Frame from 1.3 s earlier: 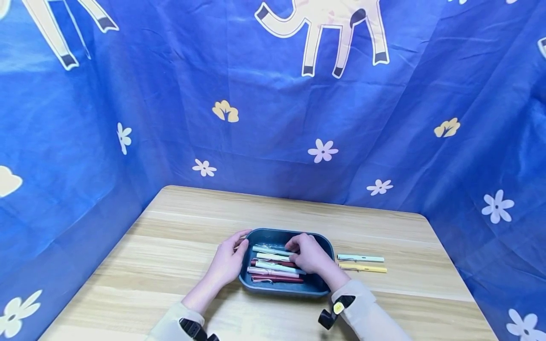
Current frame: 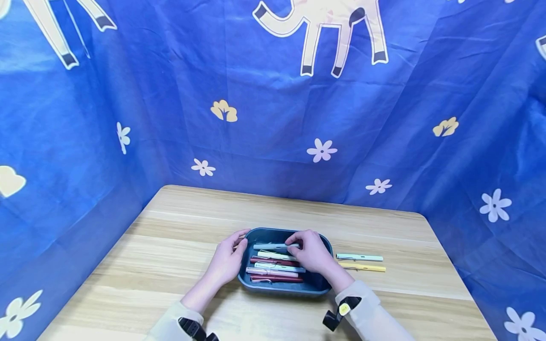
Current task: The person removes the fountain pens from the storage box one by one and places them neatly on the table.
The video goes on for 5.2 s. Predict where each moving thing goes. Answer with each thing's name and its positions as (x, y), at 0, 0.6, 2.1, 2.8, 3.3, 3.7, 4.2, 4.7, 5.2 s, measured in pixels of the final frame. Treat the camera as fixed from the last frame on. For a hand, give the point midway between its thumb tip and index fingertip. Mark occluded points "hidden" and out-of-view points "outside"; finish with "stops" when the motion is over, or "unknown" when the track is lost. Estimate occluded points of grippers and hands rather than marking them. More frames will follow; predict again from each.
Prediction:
gray-blue fountain pen: (276, 246) (280, 245) (314, 247) (344, 249) (360, 254) (370, 257) (374, 265) (373, 273) (370, 275)
right hand: (272, 247) (274, 244) (313, 244) (342, 248) (360, 255) (370, 261) (375, 267) (372, 274) (369, 277)

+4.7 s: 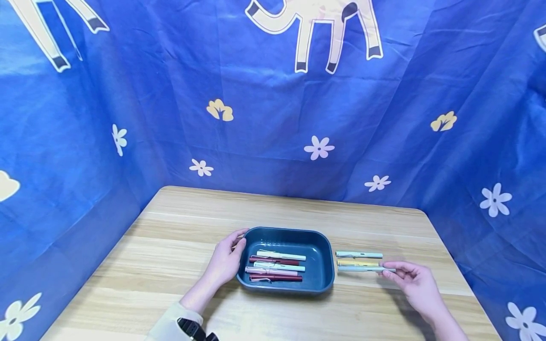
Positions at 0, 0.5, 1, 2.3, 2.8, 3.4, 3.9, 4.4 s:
right hand: (371, 271) (368, 275) (367, 278) (363, 275) (358, 264) (346, 252) (330, 245) (313, 241)

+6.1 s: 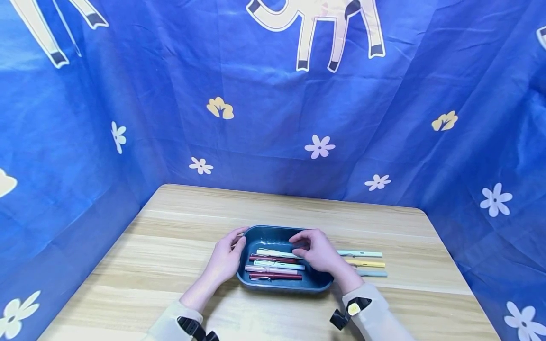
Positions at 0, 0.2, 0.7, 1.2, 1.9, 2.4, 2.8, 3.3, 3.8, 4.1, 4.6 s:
pale green fountain pen: (281, 254) (281, 254) (279, 254) (280, 254) (281, 249) (282, 245) (284, 244) (289, 242) (295, 241) (302, 241) (318, 243)
right hand: (277, 248) (275, 249) (274, 256) (274, 256) (272, 250) (276, 244) (279, 243) (285, 241) (292, 241) (300, 241) (317, 244)

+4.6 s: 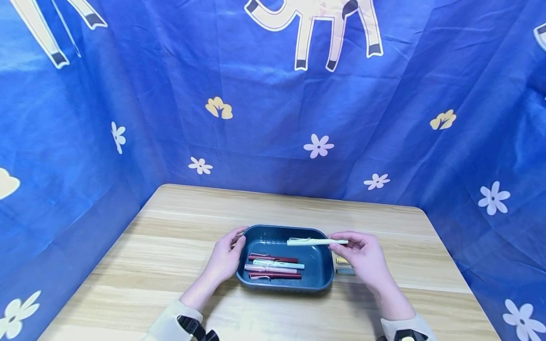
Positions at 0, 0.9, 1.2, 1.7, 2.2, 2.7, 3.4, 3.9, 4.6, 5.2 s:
pale green fountain pen: (317, 242) (347, 249) (354, 253) (364, 261) (374, 270) (374, 280) (370, 283) (366, 283) (363, 283) (361, 284)
right hand: (316, 243) (345, 250) (352, 255) (360, 262) (371, 270) (371, 281) (366, 285) (363, 285) stops

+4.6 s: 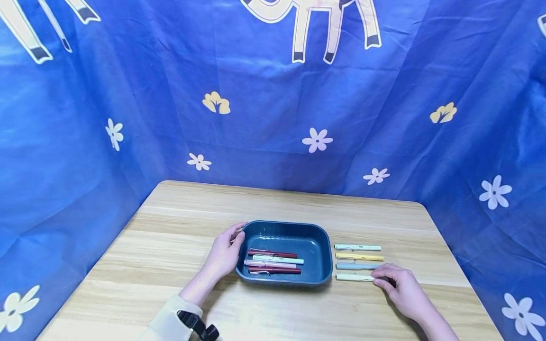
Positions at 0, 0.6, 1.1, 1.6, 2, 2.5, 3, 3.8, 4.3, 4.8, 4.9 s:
pale green fountain pen: (361, 278) (359, 278) (372, 279) stops
right hand: (359, 281) (359, 279) (352, 271) (338, 261) (321, 256) (308, 247) (297, 238) (279, 239) (272, 241) (269, 245) (268, 247)

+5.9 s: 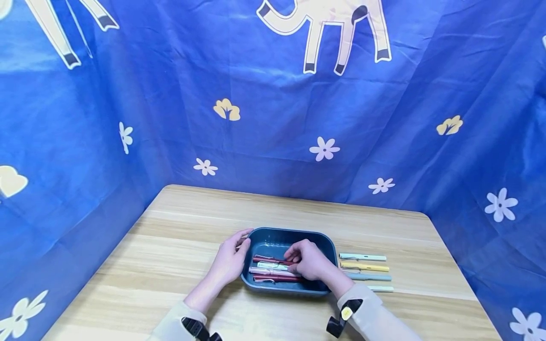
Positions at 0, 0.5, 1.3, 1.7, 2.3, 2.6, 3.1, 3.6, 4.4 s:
dark red fountain pen: (277, 261) (279, 260) (282, 252) (286, 250) (297, 242) (302, 243) (309, 243) (319, 243) (342, 246)
right hand: (272, 266) (272, 264) (273, 253) (280, 250) (293, 244) (299, 244) (308, 243) (318, 245) (342, 249)

